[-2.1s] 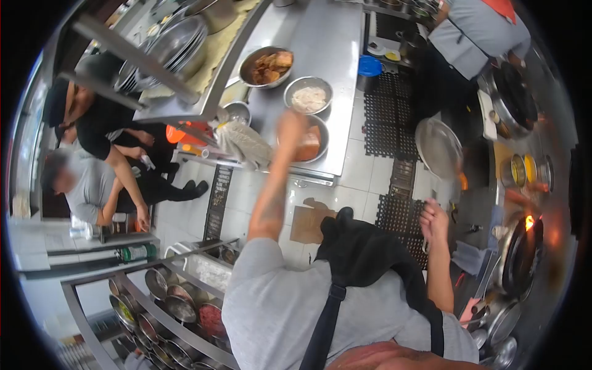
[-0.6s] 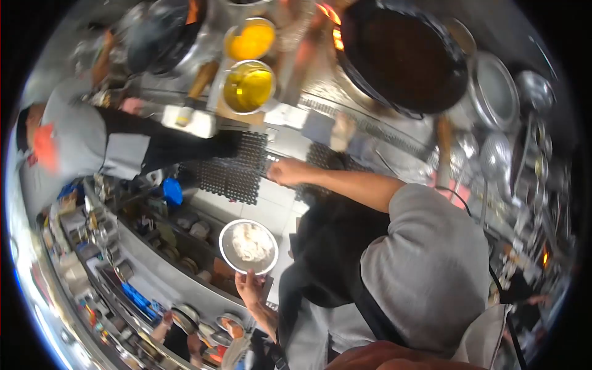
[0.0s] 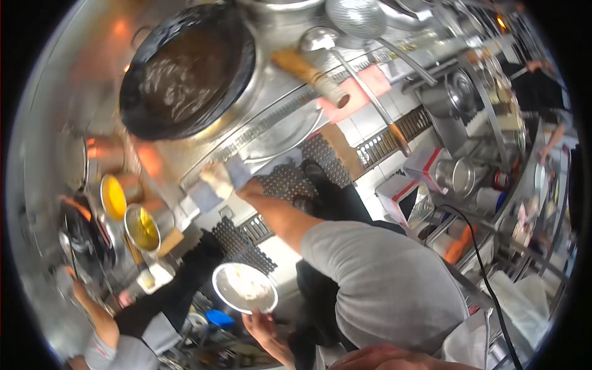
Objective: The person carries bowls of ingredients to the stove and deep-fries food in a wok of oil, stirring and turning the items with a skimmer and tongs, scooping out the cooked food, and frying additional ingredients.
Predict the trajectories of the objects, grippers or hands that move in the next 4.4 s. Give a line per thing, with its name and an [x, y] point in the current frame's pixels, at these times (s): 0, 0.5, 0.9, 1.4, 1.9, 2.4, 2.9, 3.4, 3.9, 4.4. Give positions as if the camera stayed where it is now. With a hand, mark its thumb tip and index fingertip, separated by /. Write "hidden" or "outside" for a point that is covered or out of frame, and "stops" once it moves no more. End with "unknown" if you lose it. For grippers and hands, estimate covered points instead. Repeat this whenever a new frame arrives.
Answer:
small steel bowl for white battered pieces: [245, 288] [248, 275] [230, 277] [229, 276] [189, 185] [123, 95] [134, 155] [123, 160] [128, 172] [129, 174]
metal tongs: hidden hidden hidden [245, 207] [191, 91] [149, 50] [120, 81] [97, 130] [50, 102] [97, 112]
left hand: [256, 308]/[248, 301] [257, 298]/[250, 291] [238, 301]/[231, 295] [238, 300]/[233, 293] [198, 226]/[193, 216] [128, 127]/[128, 130] [138, 174]/[137, 164] [130, 185]/[127, 176] [137, 185]/[135, 173] [141, 190]/[138, 185]
right hand: [240, 182]/[247, 180] [238, 190]/[241, 185] [232, 192]/[235, 191] [250, 212]/[256, 216] [282, 130]/[276, 102] [205, 13]/outside [154, 46]/[155, 31] [110, 102]/[114, 76] [60, 70]/[68, 41] [113, 88]/[118, 61]

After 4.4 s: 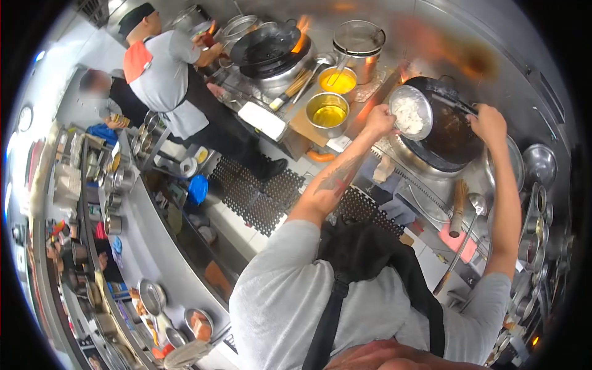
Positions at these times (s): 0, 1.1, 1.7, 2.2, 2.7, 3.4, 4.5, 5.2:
small steel bowl for white battered pieces: [410, 113] [420, 115] [405, 110] [415, 118] [398, 110] [420, 117] [438, 121] [408, 103]
metal tongs: [456, 104] [443, 121] [453, 124] [450, 117] [445, 113] [461, 115] [453, 128] [455, 141]
left hand: [394, 118]/[396, 116] [400, 116]/[401, 114] [389, 115]/[390, 111] [395, 115]/[397, 114] [381, 114]/[379, 112] [402, 115]/[400, 115] [415, 117]/[413, 116] [389, 104]/[388, 104]
right hand: [470, 117]/[478, 117] [458, 131]/[465, 128] [466, 132]/[467, 132] [461, 131]/[469, 131] [456, 118]/[458, 118] [474, 130]/[481, 131] [465, 143]/[473, 143] [463, 146]/[466, 145]

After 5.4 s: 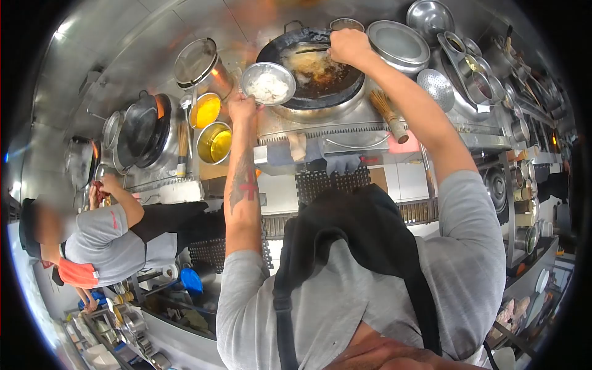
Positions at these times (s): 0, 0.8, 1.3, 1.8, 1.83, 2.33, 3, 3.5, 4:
small steel bowl for white battered pieces: [268, 83] [272, 78] [303, 72] [266, 77] [266, 77] [300, 70] [271, 77] [300, 71] [335, 71]
metal tongs: [316, 50] [333, 64] [326, 64] [341, 54] [341, 57] [327, 65] [326, 63] [341, 52] [354, 65]
left hand: [253, 97]/[251, 98] [256, 97]/[257, 95] [273, 86]/[270, 88] [248, 93]/[248, 93] [248, 93]/[248, 92] [272, 81]/[269, 85] [254, 85]/[254, 86] [275, 77]/[274, 79] [288, 83]/[284, 80]
right hand: [336, 54]/[340, 47] [349, 63]/[349, 61] [350, 64]/[352, 58] [360, 58]/[364, 55] [359, 60]/[362, 58] [347, 67]/[355, 58] [342, 62]/[342, 60] [357, 54]/[361, 50] [375, 69]/[374, 68]

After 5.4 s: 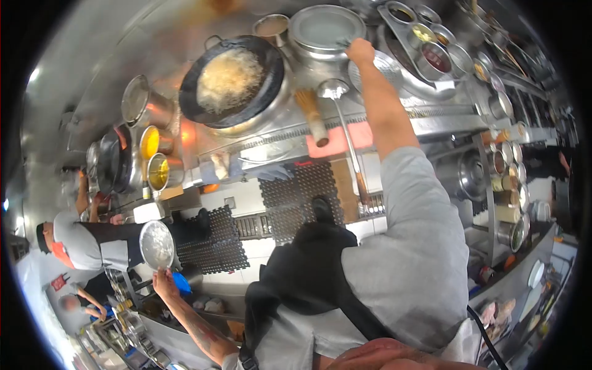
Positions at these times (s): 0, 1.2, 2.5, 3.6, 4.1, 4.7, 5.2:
small steel bowl for white battered pieces: [157, 245] [168, 222] [206, 364] stops
metal tongs: [344, 44] [419, 98] [234, 224] hidden hidden [334, 185] [331, 184]
left hand: [158, 268]/[159, 269] [172, 244]/[172, 241] [235, 239]/[244, 234] [248, 211]/[253, 215] [277, 235]/[274, 233] [329, 203]/[325, 202] [328, 186]/[329, 182]
right hand: [350, 49]/[355, 47] [427, 127]/[420, 132] [237, 248]/[241, 235] [328, 305]/[339, 300] [347, 313]/[354, 309] [336, 265]/[337, 265] [331, 247]/[333, 245]

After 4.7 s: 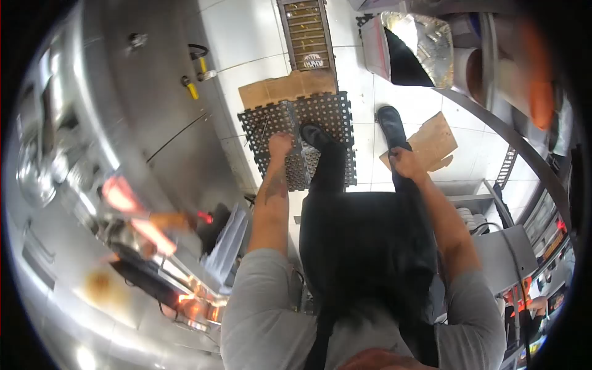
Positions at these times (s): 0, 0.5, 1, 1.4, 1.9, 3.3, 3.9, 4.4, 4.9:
metal tongs: [262, 125] [273, 111] [267, 207] [262, 332] [233, 296] hidden hidden hidden hidden
left hand: [290, 135]/[288, 138] [276, 117]/[271, 115] [273, 224]/[275, 226] [263, 326]/[265, 326] [239, 292]/[241, 292] unknown
right hand: [392, 155]/[394, 149] [361, 147]/[360, 138] [380, 185]/[376, 172] [431, 190]/[427, 170] [460, 233]/[460, 211] unknown

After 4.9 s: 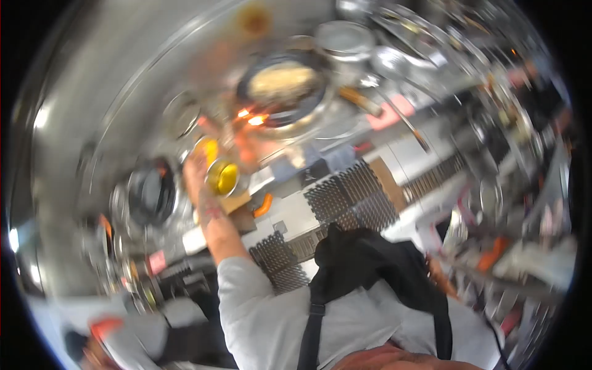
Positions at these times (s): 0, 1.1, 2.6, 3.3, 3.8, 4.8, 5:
long-handled wire mesh strainer: [182, 115] [371, 41] [376, 24] [372, 22] [370, 32] [365, 26] [355, 31]
left hand: [191, 153]/[199, 151] [390, 67]/[388, 60] [395, 54]/[389, 51] [391, 51]/[383, 54] [387, 52]/[381, 51] [372, 77]/[365, 73] [364, 84]/[357, 80]
right hand: [428, 249]/[420, 258] [455, 203]/[448, 213] [455, 187]/[449, 192] [456, 184]/[447, 190] [456, 186]/[448, 196] unknown

